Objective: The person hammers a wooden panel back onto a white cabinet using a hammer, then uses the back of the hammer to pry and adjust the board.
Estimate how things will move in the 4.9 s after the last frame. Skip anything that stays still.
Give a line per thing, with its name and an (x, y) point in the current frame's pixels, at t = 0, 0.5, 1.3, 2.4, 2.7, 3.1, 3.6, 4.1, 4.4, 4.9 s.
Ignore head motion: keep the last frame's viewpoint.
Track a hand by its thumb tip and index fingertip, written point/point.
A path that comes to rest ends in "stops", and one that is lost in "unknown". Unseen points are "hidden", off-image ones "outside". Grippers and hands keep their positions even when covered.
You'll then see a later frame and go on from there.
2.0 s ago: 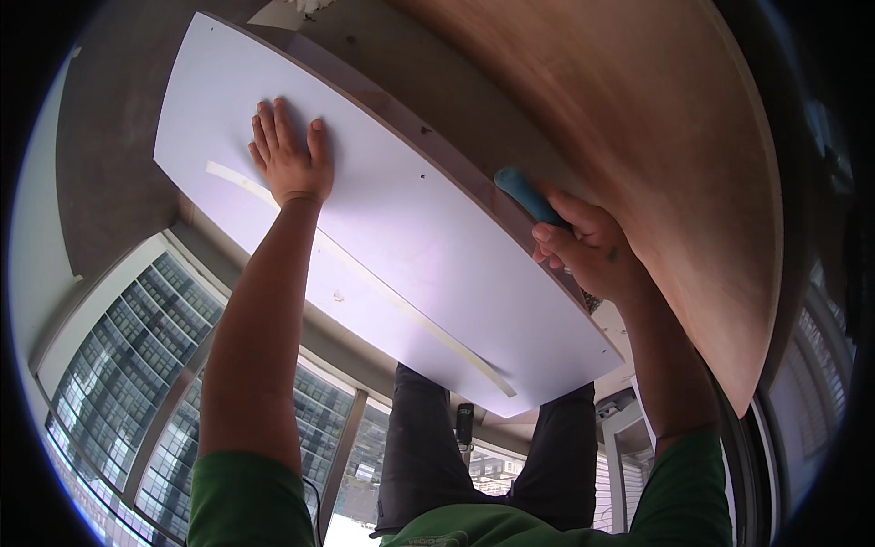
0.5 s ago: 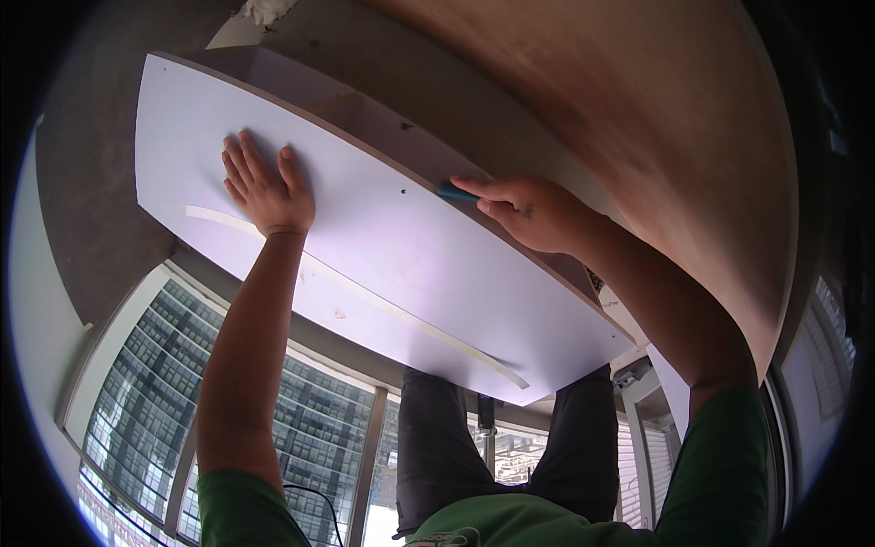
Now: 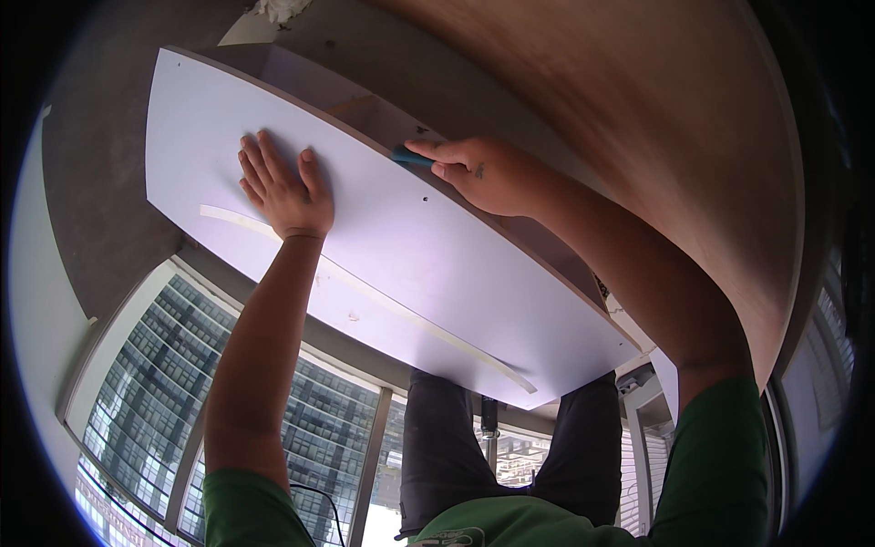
claw hammer with teal handle: (458, 172) (492, 203) (506, 206) (494, 189) (468, 164) (520, 190) (515, 190) (460, 157) (493, 197) (428, 138)
right hand: (438, 168)/(414, 149) (472, 198)/(445, 169) (495, 196)/(459, 176) (482, 187)/(444, 167) (456, 162)/(421, 147) (495, 162)/(461, 143) (493, 185)/(471, 164) (445, 153)/(413, 135) (487, 191)/(449, 165) (422, 136)/(377, 118)

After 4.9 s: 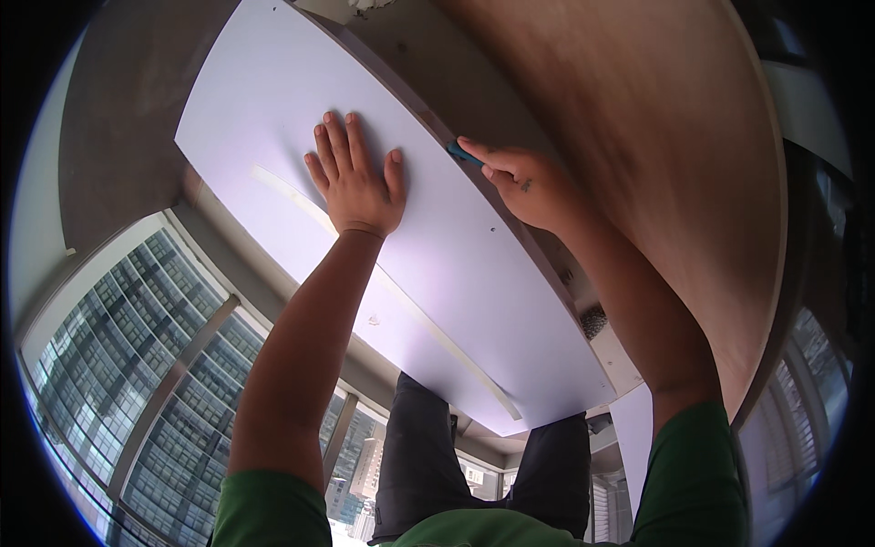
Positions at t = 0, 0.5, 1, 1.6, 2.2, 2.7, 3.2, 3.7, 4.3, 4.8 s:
claw hammer with teal handle: (503, 175) (448, 108) (502, 177) (511, 191) (619, 291) (608, 328) (608, 331) (581, 247) (553, 236) (552, 229)
right hand: (497, 171)/(464, 141) (435, 103)/(411, 82) (488, 170)/(466, 145) (503, 190)/(471, 157) (598, 294)/(595, 260) (660, 450)/(618, 351) (603, 407)/(612, 336) (574, 240)/(562, 230) (549, 226)/(540, 233) (545, 221)/(540, 234)

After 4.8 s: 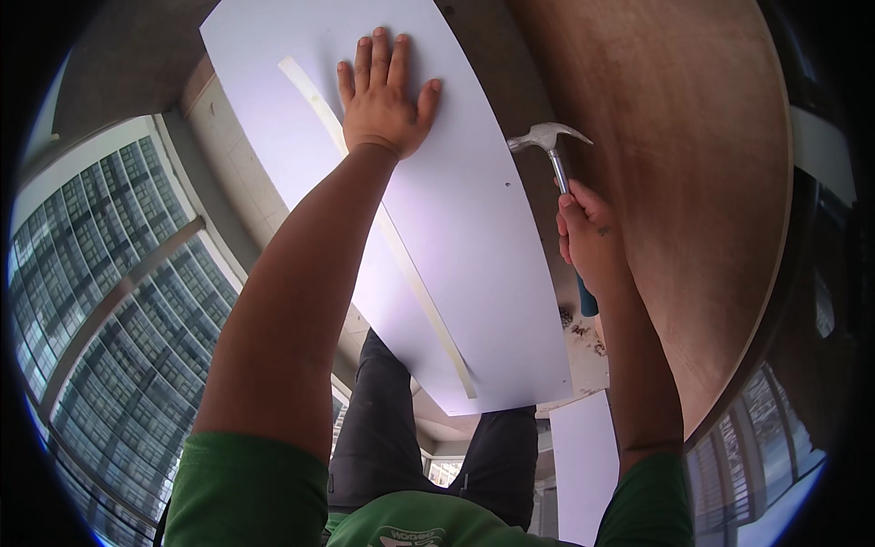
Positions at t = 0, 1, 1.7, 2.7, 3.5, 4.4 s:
claw hammer with teal handle: (567, 206) (549, 127) (546, 130) (568, 177) (540, 492) (536, 480)
right hand: (563, 197)/(555, 208) (542, 111)/(545, 132) (536, 118)/(537, 139) (564, 166)/(553, 152) (537, 492)/(535, 486) (531, 477)/(529, 476)

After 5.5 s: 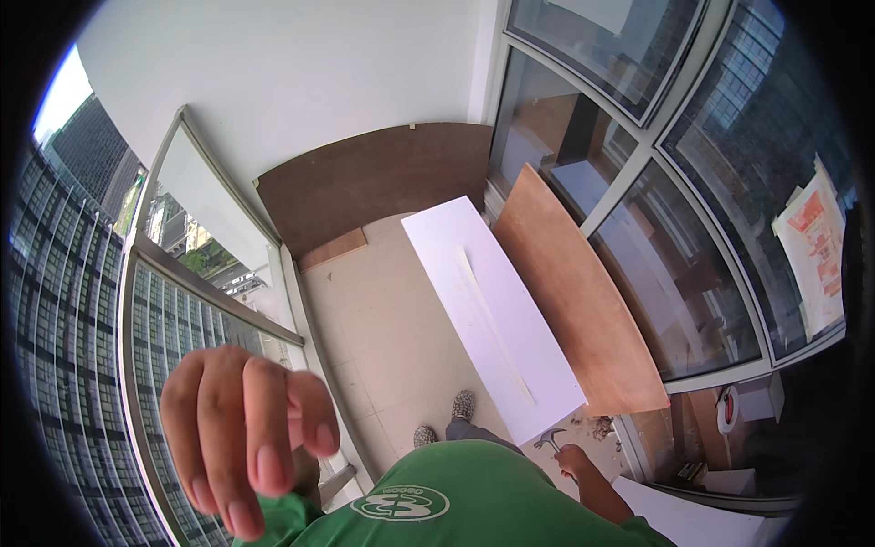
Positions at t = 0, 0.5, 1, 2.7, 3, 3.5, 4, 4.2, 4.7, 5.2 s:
claw hammer with teal handle: (562, 454) (579, 382) (568, 347) (454, 318) (482, 279) (521, 255) (522, 276) stops
left hand: (245, 472)/(234, 479) (338, 350)/(335, 355) (338, 349)/(332, 352) (414, 199)/(412, 200) (443, 219)/(448, 219) (470, 239)/(486, 242) (471, 234)/(486, 235) (460, 223)/(470, 212) (426, 230)/(409, 231) (426, 229)/(409, 231)
right hand: (554, 454)/(554, 460) (570, 387)/(571, 391) (558, 357)/(560, 361) (454, 313)/(452, 317) (479, 274)/(479, 280) (523, 252)/(518, 254) (518, 275)/(517, 278) stops

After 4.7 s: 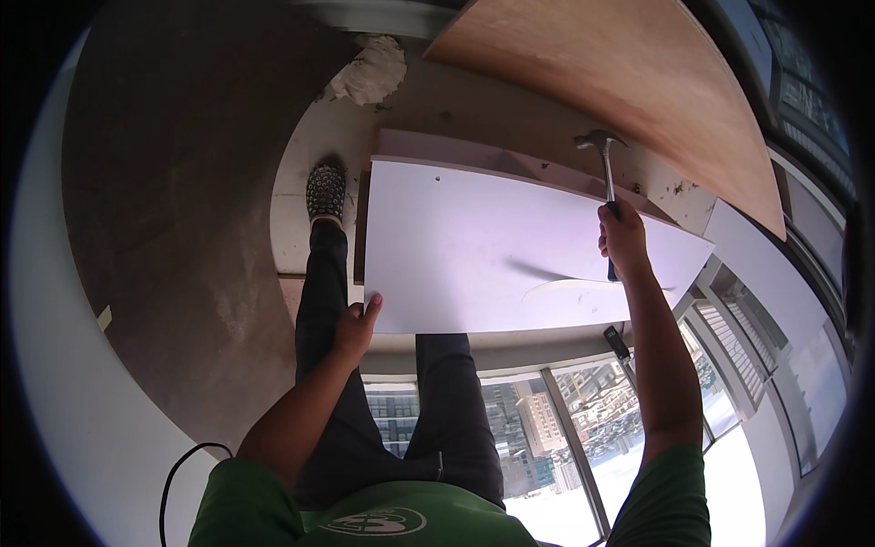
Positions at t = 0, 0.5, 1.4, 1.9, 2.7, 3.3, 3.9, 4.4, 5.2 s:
claw hammer with teal handle: (611, 201) (606, 211) (609, 212) (599, 194) (582, 191) (602, 197) (517, 174) (452, 160) (392, 193)
left hand: (379, 295)/(369, 323) (376, 294)/(366, 319) (444, 236)/(458, 202) (447, 237)/(463, 199) (446, 237)/(463, 198) (448, 237)/(463, 199) (451, 236)/(467, 198) (456, 235)/(466, 201) (452, 240)/(452, 212)
right hand: (600, 207)/(601, 215) (595, 216)/(596, 227) (602, 210)/(608, 225) (598, 203)/(599, 203) (592, 202)/(591, 205) (600, 203)/(600, 205) (525, 189)/(531, 188) (470, 189)/(474, 179) (408, 210)/(421, 196)

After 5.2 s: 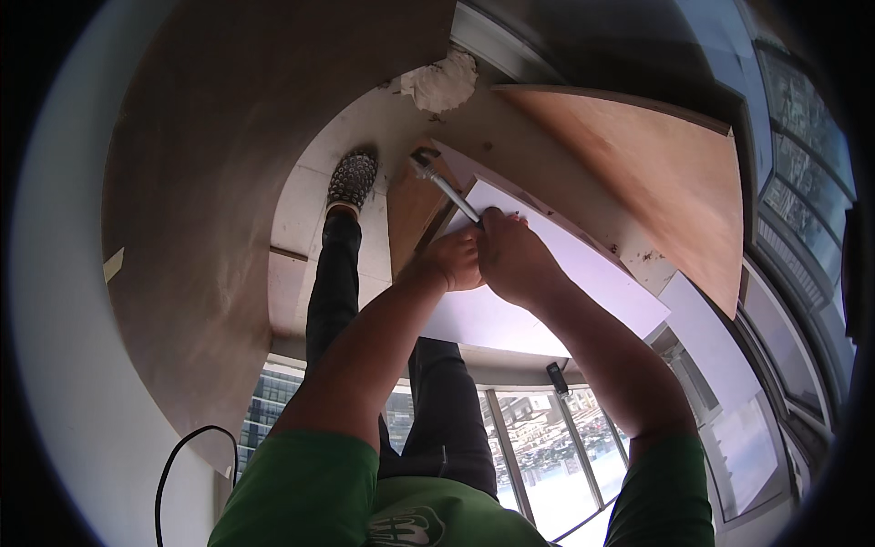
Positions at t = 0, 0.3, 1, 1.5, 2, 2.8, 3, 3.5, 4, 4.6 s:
claw hammer with teal handle: (472, 215) (595, 210) (579, 246) (557, 231) (517, 207) (565, 188) (572, 209) (588, 226) (580, 185) (565, 174)
left hand: (489, 266)/(496, 242) (496, 265)/(520, 235) (497, 264)/(519, 235) (499, 265)/(521, 235) (494, 266)/(513, 246) (487, 169)/(478, 161) (507, 184)/(494, 182) (499, 185)/(483, 179) (474, 200)/(458, 168) (485, 220)/(446, 177)
right hand: (485, 236)/(494, 225) (591, 216)/(591, 225) (574, 247)/(578, 254) (552, 236)/(558, 243) (511, 211)/(517, 218) (549, 198)/(549, 205) (557, 217)/(558, 226) (581, 231)/(581, 242) (580, 191)/(577, 203) (561, 180)/(558, 190)

